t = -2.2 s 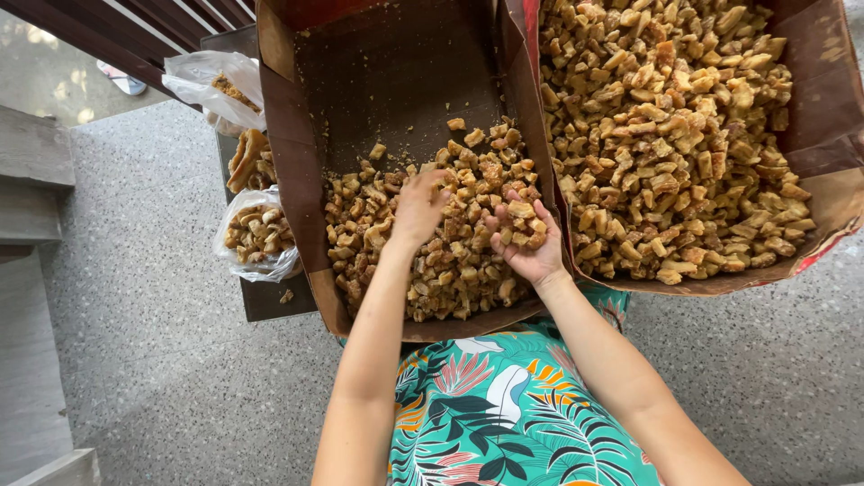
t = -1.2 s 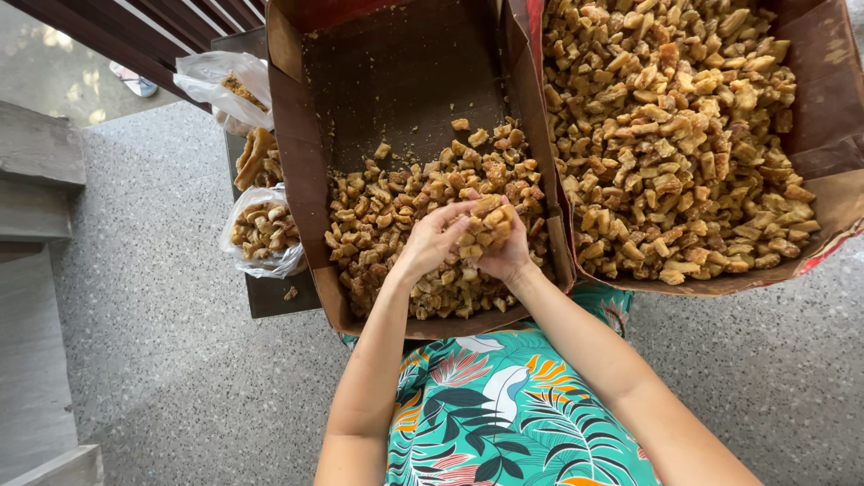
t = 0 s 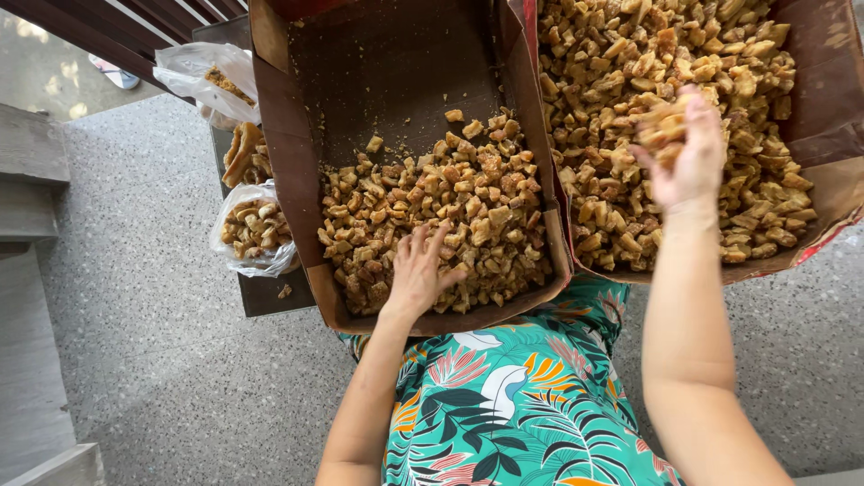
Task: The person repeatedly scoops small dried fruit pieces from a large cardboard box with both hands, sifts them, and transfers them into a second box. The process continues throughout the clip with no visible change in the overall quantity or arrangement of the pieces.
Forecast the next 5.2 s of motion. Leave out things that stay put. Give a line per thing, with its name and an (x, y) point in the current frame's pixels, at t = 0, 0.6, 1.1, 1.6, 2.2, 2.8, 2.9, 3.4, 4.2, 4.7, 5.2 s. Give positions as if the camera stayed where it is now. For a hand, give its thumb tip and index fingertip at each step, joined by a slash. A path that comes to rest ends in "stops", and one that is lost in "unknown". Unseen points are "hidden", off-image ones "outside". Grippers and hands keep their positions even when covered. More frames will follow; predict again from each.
handful of golden dried fruit pieces: hidden hidden (482, 239) (473, 238) (464, 241) (480, 225) (483, 223) (477, 228) (475, 229) (474, 224) (667, 131)
left hand: (463, 275)/(443, 226) (425, 234)/(423, 231) (443, 232)/(449, 221) (466, 231)/(457, 234) (465, 234)/(461, 226) (440, 220)/(444, 212) (444, 220)/(449, 211) (448, 207)/(454, 191) (424, 203)/(439, 190) (422, 206)/(420, 185) (441, 241)/(429, 208)
right hand: (701, 96)/(685, 84) (486, 263)/(470, 227) (498, 213)/(471, 233) (482, 213)/(458, 229) (471, 217)/(458, 232) (503, 194)/(473, 200) (514, 191)/(473, 193) (505, 192)/(468, 192) (505, 194)/(468, 197) (505, 188)/(464, 188) (702, 99)/(684, 94)

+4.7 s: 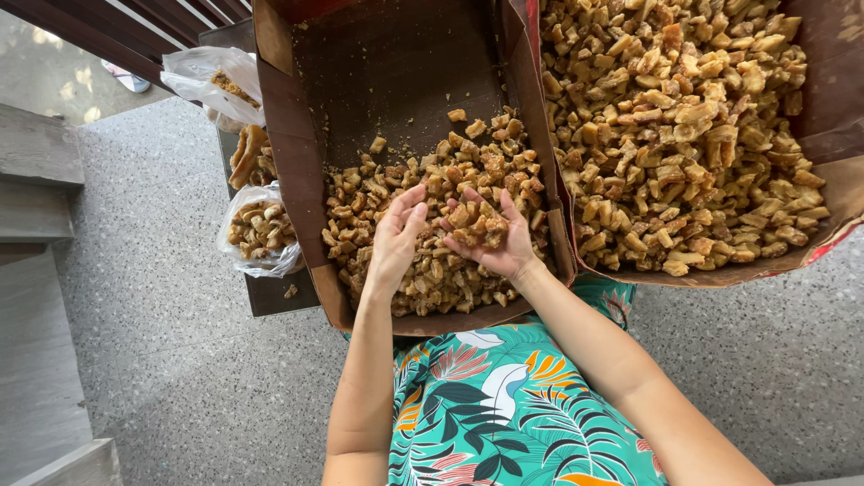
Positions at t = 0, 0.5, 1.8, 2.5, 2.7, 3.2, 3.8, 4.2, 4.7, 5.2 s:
handful of golden dried fruit pieces: (477, 224) (671, 130) hidden hidden hidden hidden hidden hidden hidden hidden
handful of golden dried fruit pieces: hidden hidden (469, 230) (503, 220) (501, 224) (497, 226) (494, 223) (622, 154) hidden hidden
left hand: (424, 206)/(423, 185) (444, 241)/(432, 208) (444, 184)/(462, 175) (411, 263)/(396, 238) (422, 268)/(412, 246) (462, 219)/(472, 197) (415, 202)/(415, 184) (391, 238)/(389, 223) (449, 259)/(441, 236) (441, 265)/(436, 242)
right hand: (508, 188)/(466, 188) (707, 98)/(689, 92) (500, 187)/(455, 199) (522, 189)/(491, 192) (519, 192)/(486, 186) (517, 195)/(475, 197) (512, 197)/(479, 196) (643, 130)/(624, 131) (618, 132)/(628, 107) (454, 236)/(457, 205)

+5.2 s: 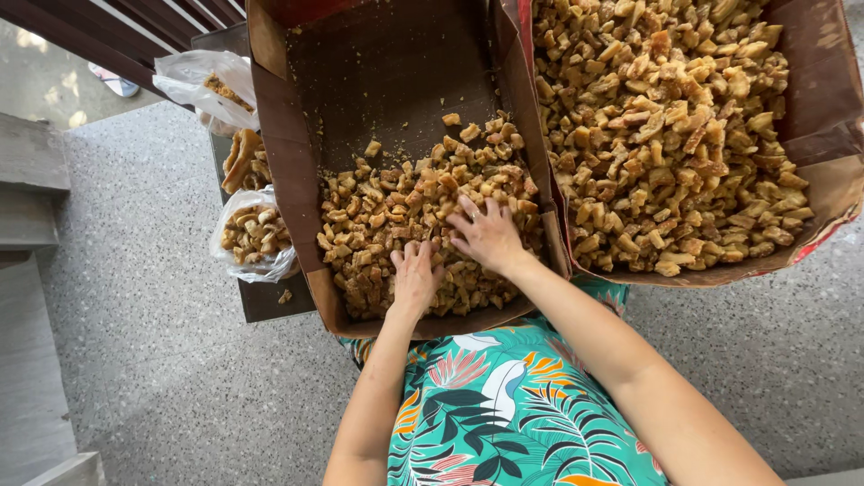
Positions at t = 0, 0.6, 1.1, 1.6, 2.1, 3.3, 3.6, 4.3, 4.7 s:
handful of golden dried fruit pieces: hidden hidden (468, 235) (474, 237) (488, 227) (479, 234) (481, 238) (474, 239) (487, 236)
left hand: (439, 271)/(434, 248) (415, 250)/(412, 235) (413, 220)/(418, 210) (456, 217)/(473, 212) (362, 213)/(365, 204) (457, 229)/(460, 206) (468, 222)/(473, 205) (440, 216)/(447, 193) (397, 226)/(395, 213)
right hand: (452, 242)/(454, 211) (463, 256)/(462, 240) (490, 204)/(459, 204) (497, 198)/(452, 202) (514, 196)/(481, 196) (512, 195)/(466, 196) (504, 199)/(461, 205) (494, 204)/(458, 212) (507, 198)/(484, 204)

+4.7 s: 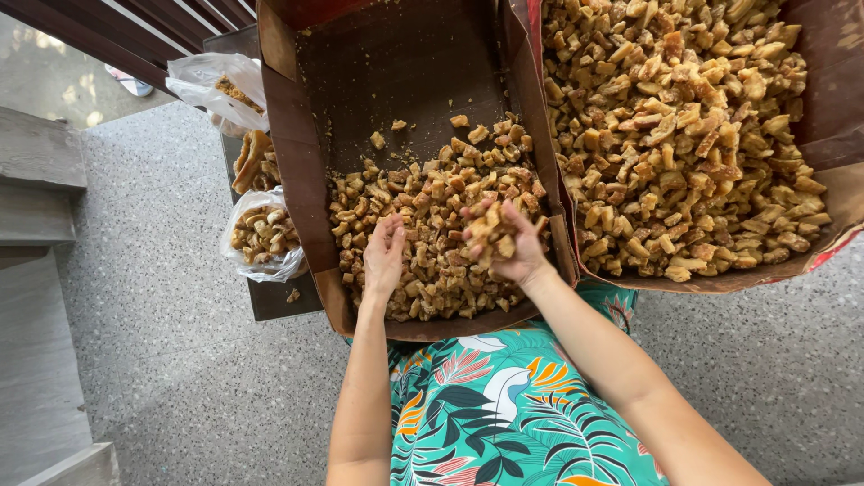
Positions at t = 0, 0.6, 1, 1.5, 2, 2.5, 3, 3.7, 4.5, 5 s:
handful of golden dried fruit pieces: (490, 235) (718, 98) hidden hidden hidden hidden hidden hidden hidden hidden
handful of golden dried fruit pieces: hidden hidden hidden hidden (476, 227) (468, 237) (453, 247) (453, 242) (469, 231) (471, 232)
left hand: (401, 225)/(399, 213) (424, 207)/(419, 192) (494, 206)/(477, 167) (463, 236)/(452, 212) (425, 230)/(427, 231) (449, 221)/(451, 241) (432, 227)/(435, 237) (413, 220)/(429, 230) (422, 203)/(436, 195) (404, 204)/(426, 193)
right hand: (509, 197)/(487, 203) (697, 96)/(721, 76) (478, 132)/(484, 98) (477, 227)/(464, 213) (492, 201)/(460, 198) (488, 204)/(455, 212) (456, 236)/(445, 234) (473, 231)/(455, 223) (497, 196)/(455, 199) (499, 191)/(458, 197)

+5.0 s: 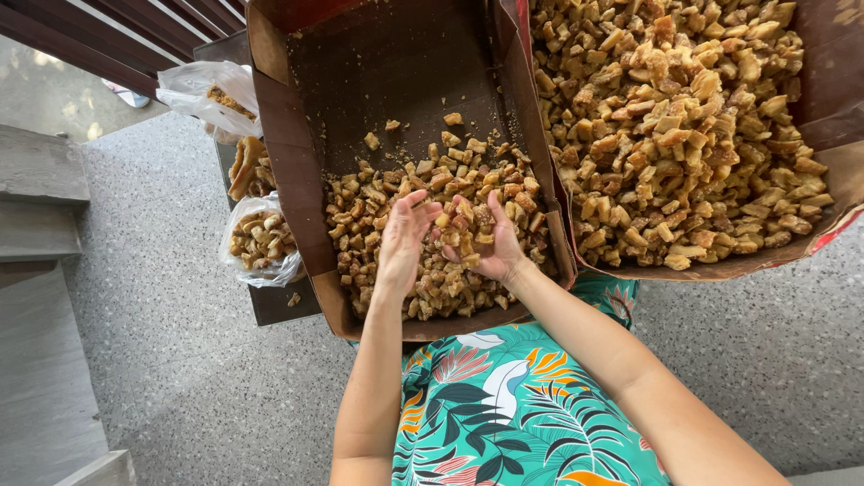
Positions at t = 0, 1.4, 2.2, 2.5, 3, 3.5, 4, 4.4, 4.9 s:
small golden dried fruit piece: hidden hidden (467, 241) (686, 110) hidden hidden hidden hidden hidden
left hand: (400, 207)/(423, 194) (397, 241)/(396, 230) (422, 243)/(424, 242) (372, 211)/(353, 196) (420, 259)/(400, 241) (467, 251)/(467, 224) (372, 196)/(363, 185) (377, 197)/(395, 197) (400, 236)/(397, 221)
right hand: (496, 190)/(455, 197) (502, 195)/(496, 177) (480, 241)/(475, 226) (684, 115)/(689, 106) (521, 196)/(516, 185) (470, 206)/(445, 215) (504, 205)/(470, 218) (500, 209)/(464, 218) (499, 209)/(462, 215)

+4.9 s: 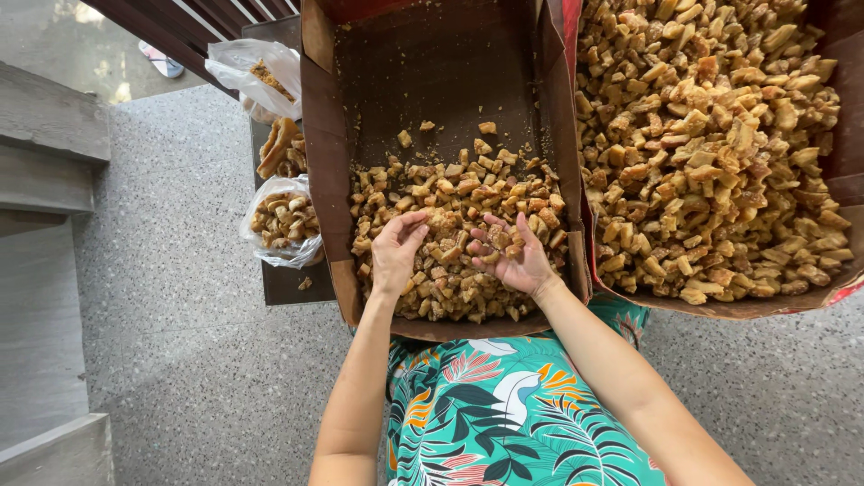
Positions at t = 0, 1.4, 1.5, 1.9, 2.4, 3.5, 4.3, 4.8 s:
handful of golden dried fruit pieces: (504, 243) (480, 259) (481, 259) (503, 248) (517, 235) (513, 237) (607, 179) hidden
left hand: (424, 228)/(423, 213) (450, 255)/(453, 247) (459, 255)/(462, 247) (456, 191)/(447, 173) (459, 236)/(448, 212) (506, 226)/(514, 210) (508, 260)/(490, 209) (490, 282)/(488, 250)
right hand: (524, 213)/(486, 216) (479, 248)/(468, 248) (479, 252)/(472, 247) (515, 240)/(499, 226) (555, 207)/(508, 209) (539, 200)/(504, 200) (608, 155)/(597, 166) (570, 181)/(577, 152)

